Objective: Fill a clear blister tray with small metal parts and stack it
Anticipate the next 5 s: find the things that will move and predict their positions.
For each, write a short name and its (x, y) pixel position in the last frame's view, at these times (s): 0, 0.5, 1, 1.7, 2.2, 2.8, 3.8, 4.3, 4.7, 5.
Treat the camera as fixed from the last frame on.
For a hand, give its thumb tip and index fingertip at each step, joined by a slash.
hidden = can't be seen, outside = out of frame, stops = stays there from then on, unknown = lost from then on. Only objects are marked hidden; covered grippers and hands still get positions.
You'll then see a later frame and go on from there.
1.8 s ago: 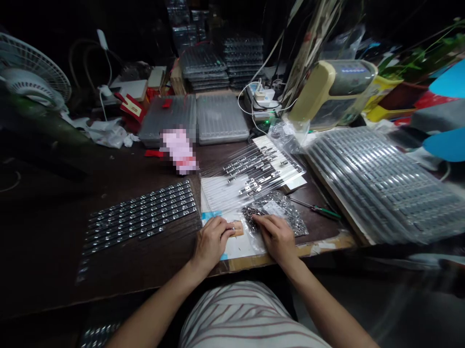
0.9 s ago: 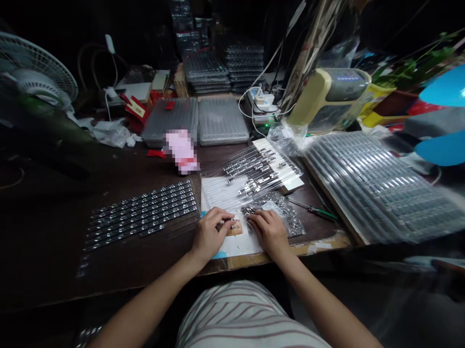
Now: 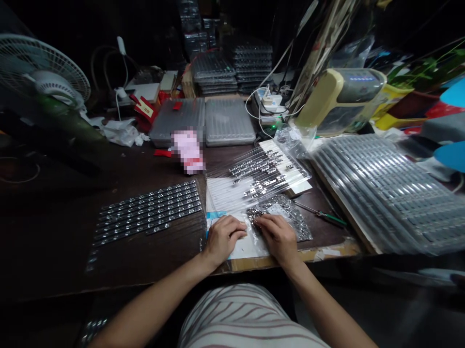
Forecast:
small metal part: (193, 224) (170, 224) hidden hidden hidden hidden hidden hidden hidden hidden
small metal part: hidden hidden (235, 179) (218, 227) (236, 230) (226, 222) hidden hidden (192, 218) (171, 223)
left hand: (245, 229)/(248, 229) (170, 224)/(173, 222) (237, 180)/(236, 180) (221, 230)/(224, 227) (236, 231)/(239, 227) (225, 223)/(228, 220) (245, 232)/(249, 228) (247, 231)/(250, 232) (192, 217)/(194, 216) (170, 226)/(172, 222)
right hand: (261, 224)/(255, 221) (234, 230)/(233, 230) (260, 225)/(255, 216) (262, 223)/(259, 222) (263, 223)/(257, 220) (236, 229)/(235, 228) (266, 224)/(261, 223) (266, 225)/(260, 221) (237, 230)/(237, 231) (234, 230)/(232, 228)

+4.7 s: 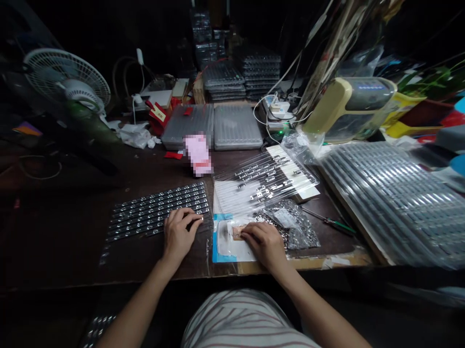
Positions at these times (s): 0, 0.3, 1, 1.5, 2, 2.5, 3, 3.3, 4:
small metal part: (200, 218) (179, 222) hidden hidden hidden hidden hidden hidden hidden
small metal part: hidden hidden (238, 184) (238, 230) (243, 232) (235, 226) (246, 227) (243, 225) (235, 220)
left hand: (200, 218)/(202, 217) (178, 225)/(181, 222) (241, 184)/(240, 185) (237, 231)/(240, 229) (244, 232)/(246, 231) (234, 224)/(236, 223) (246, 227)/(249, 226) (252, 234)/(255, 232) (233, 222)/(237, 221)
right hand: (244, 232)/(243, 233) (241, 232)/(238, 230) (269, 228)/(266, 227) (271, 229)/(265, 225) (270, 229)/(266, 226) (242, 231)/(241, 230) (266, 229)/(263, 225) (264, 229)/(262, 222) (268, 229)/(264, 227)

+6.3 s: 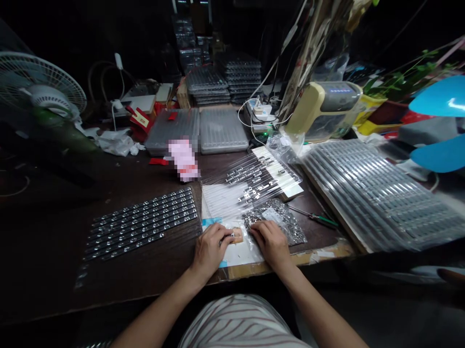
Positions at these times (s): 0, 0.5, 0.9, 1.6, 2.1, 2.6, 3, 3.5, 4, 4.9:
small metal part: (231, 235) (226, 230) (218, 229) (219, 228) hidden hidden hidden (170, 230) hidden hidden
left hand: (231, 235)/(233, 233) (225, 231)/(228, 229) (217, 229)/(219, 226) (219, 228)/(222, 226) (241, 237)/(244, 233) (241, 237)/(243, 236) (240, 235)/(243, 235) (169, 231)/(170, 230) (238, 219)/(240, 220) (222, 230)/(225, 227)
right hand: (252, 229)/(251, 230) (256, 229)/(251, 226) (243, 229)/(238, 229) (253, 232)/(247, 226) (260, 229)/(255, 230) (258, 230)/(253, 226) (246, 231)/(245, 231) (231, 235)/(229, 235) (260, 239)/(257, 228) (264, 233)/(257, 229)

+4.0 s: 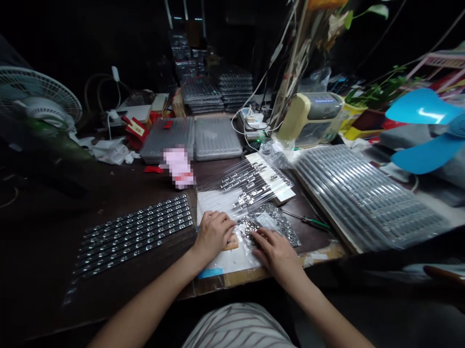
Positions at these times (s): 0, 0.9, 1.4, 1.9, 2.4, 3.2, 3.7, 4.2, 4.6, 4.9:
small metal part: hidden (216, 235) (227, 242) (223, 237) (218, 236) (209, 232) (203, 229) hidden hidden hidden
small metal part: hidden hidden hidden hidden hidden hidden hidden hidden (227, 186) (214, 219)
left hand: (232, 225)/(234, 226) (217, 236)/(220, 233) (228, 243)/(230, 239) (223, 238)/(226, 237) (218, 235)/(221, 234) (236, 242)/(238, 239) (204, 230)/(205, 228) (191, 217)/(193, 216) (228, 186)/(226, 187) (215, 218)/(219, 215)
right hand: (254, 244)/(251, 233) (258, 238)/(252, 234) (254, 237)/(246, 236) (235, 239)/(235, 240) (244, 239)/(237, 229) (255, 235)/(250, 234) (235, 240)/(234, 240) (226, 241)/(224, 241) (247, 243)/(243, 230) (253, 236)/(248, 231)

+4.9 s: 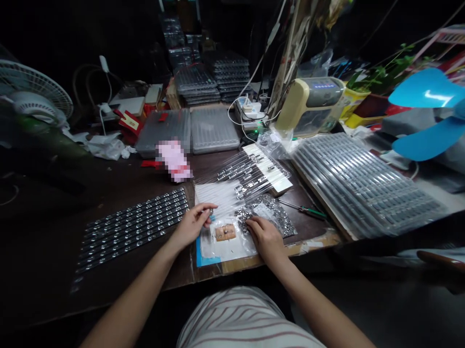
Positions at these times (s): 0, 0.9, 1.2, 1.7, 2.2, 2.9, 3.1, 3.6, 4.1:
small metal part: (211, 211) (224, 232) (224, 231) (211, 226) (216, 222) (195, 223) (189, 223) (175, 224) hidden
left hand: (211, 210)/(216, 206) (224, 232)/(227, 229) (223, 231)/(226, 230) (211, 226)/(213, 223) (216, 223)/(220, 221) (233, 231)/(235, 230) (233, 232)/(236, 232) (173, 224)/(175, 223) (207, 185)/(210, 185)
right hand: (249, 226)/(245, 222) (242, 226)/(241, 221) (247, 223)/(245, 223) (223, 229)/(224, 229) (241, 225)/(238, 218) (247, 222)/(241, 218) (249, 222)/(244, 220) (222, 231)/(220, 232) (241, 228)/(235, 219)

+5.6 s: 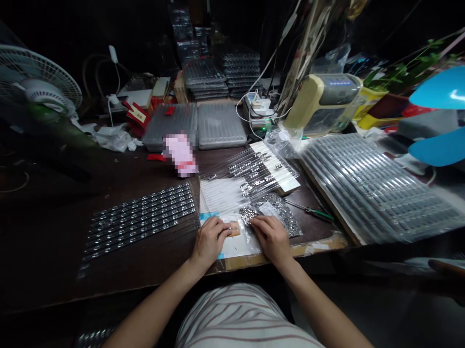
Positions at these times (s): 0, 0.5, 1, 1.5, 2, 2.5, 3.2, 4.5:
small metal part: (230, 229) (220, 222) (233, 224) (226, 221) (220, 218) (184, 218) hidden hidden
small metal part: (211, 177) (211, 177) (211, 177) (211, 177) (211, 177) (211, 177) (206, 182) (222, 222)
left hand: (230, 228)/(232, 227) (219, 222)/(222, 219) (233, 224)/(235, 222) (238, 229)/(241, 227) (219, 218)/(221, 216) (182, 219)/(184, 219) (204, 186)/(206, 185) (222, 223)/(225, 222)
right hand: (254, 224)/(249, 221) (228, 229)/(226, 224) (251, 225)/(249, 223) (257, 224)/(252, 222) (246, 226)/(243, 225) (226, 228)/(226, 229) (253, 222)/(251, 223) (232, 226)/(233, 226)

